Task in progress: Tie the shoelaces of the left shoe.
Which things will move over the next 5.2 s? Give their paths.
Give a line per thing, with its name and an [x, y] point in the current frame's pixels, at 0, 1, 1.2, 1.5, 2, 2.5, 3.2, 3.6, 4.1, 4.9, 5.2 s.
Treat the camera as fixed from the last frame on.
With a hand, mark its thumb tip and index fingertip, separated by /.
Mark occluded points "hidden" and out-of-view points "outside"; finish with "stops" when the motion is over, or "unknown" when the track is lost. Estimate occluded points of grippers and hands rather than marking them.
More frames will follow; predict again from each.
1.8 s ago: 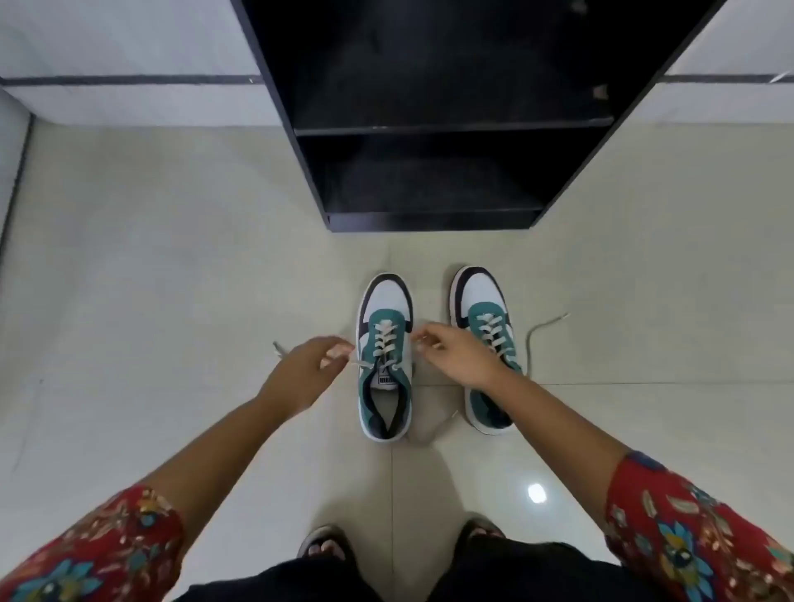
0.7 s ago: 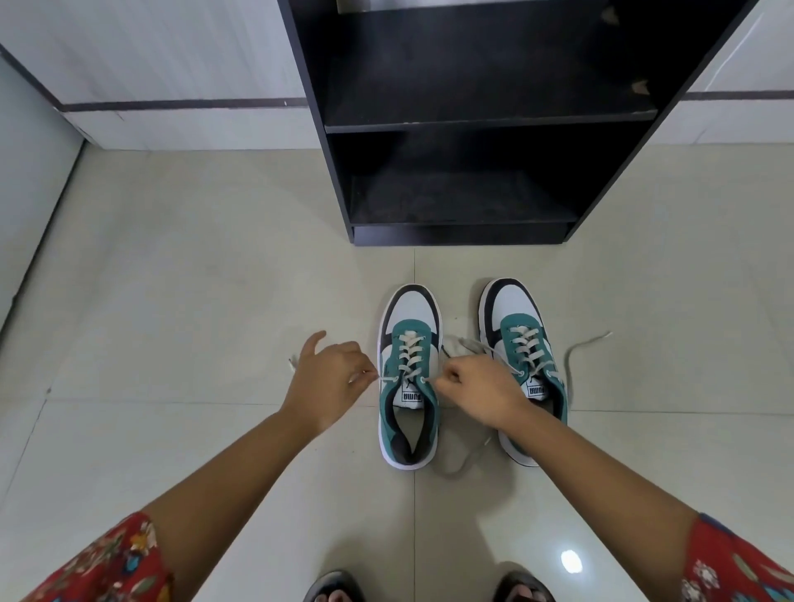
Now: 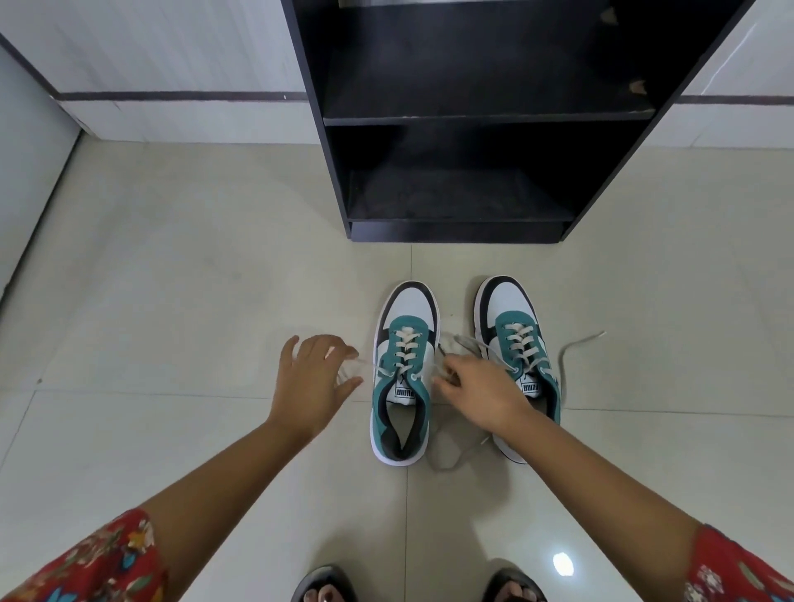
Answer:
left hand: [356, 373]/[351, 362] [390, 339]/[408, 314] [383, 337]/[378, 362] [375, 308]/[386, 352] [327, 374]/[316, 379] [374, 363]/[376, 365] [355, 380]/[362, 382] [367, 339]/[382, 363] [401, 349]/[404, 337] [388, 367]/[398, 356] [392, 356]/[388, 354]
right hand: [434, 376]/[445, 389] [395, 357]/[394, 367] [402, 360]/[419, 364] [381, 372]/[382, 365] [504, 381]/[500, 376] [420, 383]/[434, 387] [444, 388]/[457, 398] [428, 357]/[419, 374] [412, 356]/[419, 345] [410, 354]/[400, 356] [418, 332]/[417, 363]

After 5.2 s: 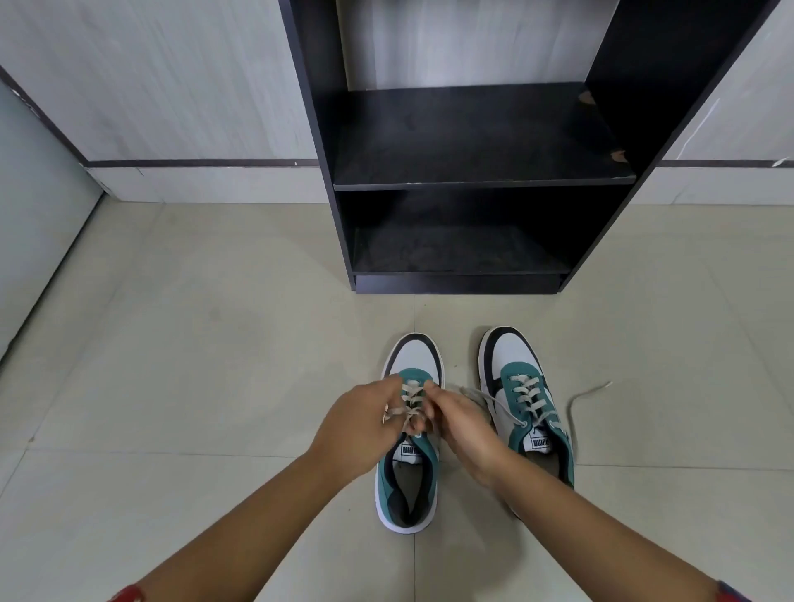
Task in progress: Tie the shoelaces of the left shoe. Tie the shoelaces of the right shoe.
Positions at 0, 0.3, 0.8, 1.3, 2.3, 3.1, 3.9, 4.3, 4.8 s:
teal, white and black sneaker: [409, 432] [409, 432] [409, 432] [409, 431] [385, 414] [365, 404] stops
teal, white and black sneaker: [527, 422] [527, 422] [527, 422] [527, 422] [527, 422] [525, 425] [510, 426] stops
left hand: [398, 410]/[395, 408] [410, 420]/[390, 416] [372, 405]/[384, 406] [355, 410]/[354, 413] [368, 443]/[363, 407] [467, 429]/[480, 394] [474, 407]/[466, 415] [492, 415]/[498, 401] [498, 414]/[496, 409]
right hand: [424, 385]/[424, 417] [406, 419]/[420, 446] [453, 416]/[438, 429] [467, 417]/[472, 425] [392, 456]/[400, 412] [543, 460]/[549, 409] [547, 429]/[556, 443] [527, 425]/[525, 424] [522, 417]/[532, 428]

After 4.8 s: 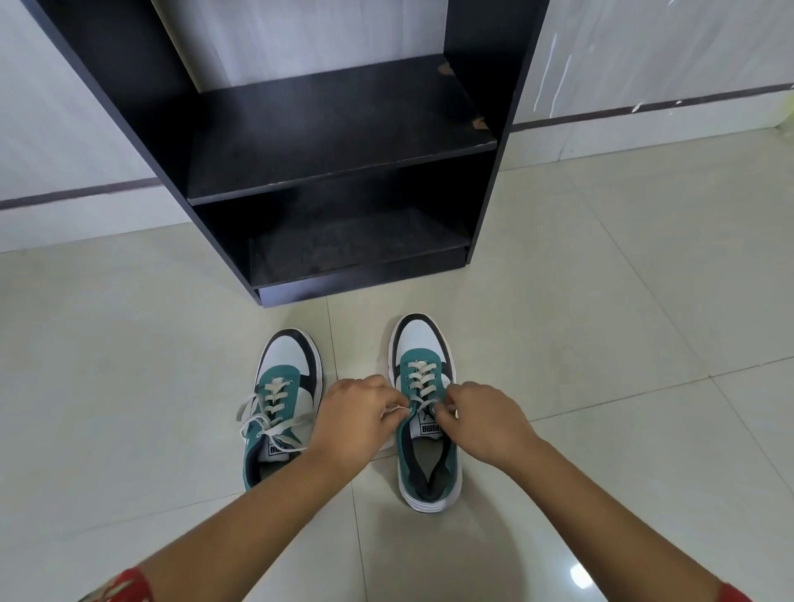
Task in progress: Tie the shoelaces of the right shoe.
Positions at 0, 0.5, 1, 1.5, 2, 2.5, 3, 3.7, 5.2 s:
left hand: [411, 402]/[411, 397] [366, 406]/[358, 419] [384, 405]/[378, 390] [417, 394]/[418, 389] [412, 392]/[417, 391] [423, 358]/[440, 370] [404, 353]/[404, 367] [346, 349]/[331, 370] [379, 398]/[392, 395]
right hand: [436, 399]/[450, 406] [479, 412]/[489, 423] [456, 405]/[462, 410] [446, 417]/[448, 419] [448, 390]/[443, 383] [424, 386]/[423, 404] [427, 404]/[420, 369] [494, 340]/[509, 367] [430, 418]/[442, 423]

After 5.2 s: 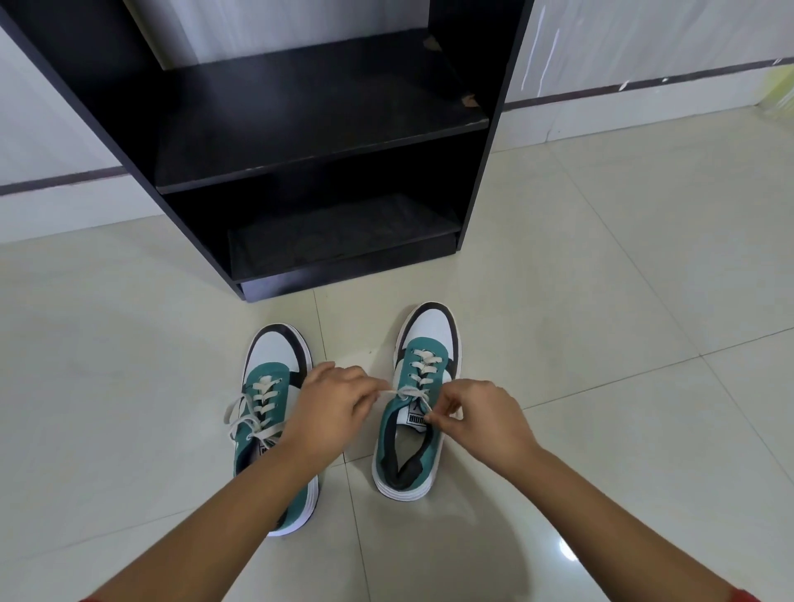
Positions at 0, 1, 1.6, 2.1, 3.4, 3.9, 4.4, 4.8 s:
left hand: [374, 393]/[387, 389] [383, 395]/[377, 406] [386, 390]/[385, 408] [389, 359]/[408, 366] [415, 383]/[410, 382] [403, 392]/[416, 397] [412, 390]/[396, 385] [380, 380]/[378, 382]
right hand: [428, 411]/[440, 415] [440, 406]/[450, 415] [442, 403]/[455, 415] [438, 367]/[425, 381] [431, 374]/[423, 373] [422, 380]/[419, 378] [422, 386]/[437, 409] [461, 404]/[463, 427]

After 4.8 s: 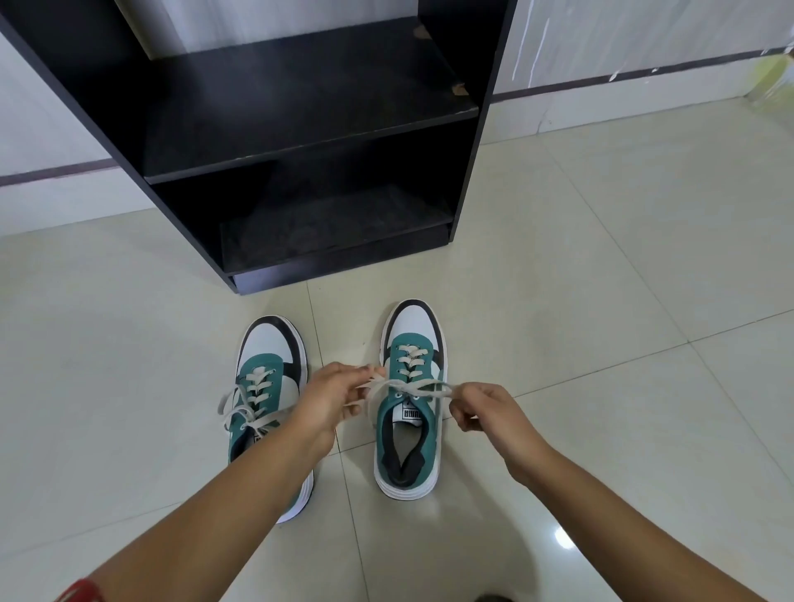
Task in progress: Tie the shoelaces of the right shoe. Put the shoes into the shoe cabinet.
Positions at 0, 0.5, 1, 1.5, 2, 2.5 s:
teal, white and black sneaker: [268, 417] [268, 417] [268, 417] [266, 422] [271, 385] [16, 2]
teal, white and black sneaker: [411, 398] [412, 398] [413, 399] [405, 398] [374, 360] outside
left hand: [373, 369]/[371, 371] [367, 374]/[360, 378] [371, 387]/[361, 394] [293, 496]/[258, 451] [295, 483]/[260, 481] [106, 327]/outside
right hand: [454, 391]/[455, 413] [465, 381]/[479, 395] [468, 373]/[470, 396] [425, 480]/[419, 439] [402, 450]/[431, 440] [379, 230]/[446, 236]

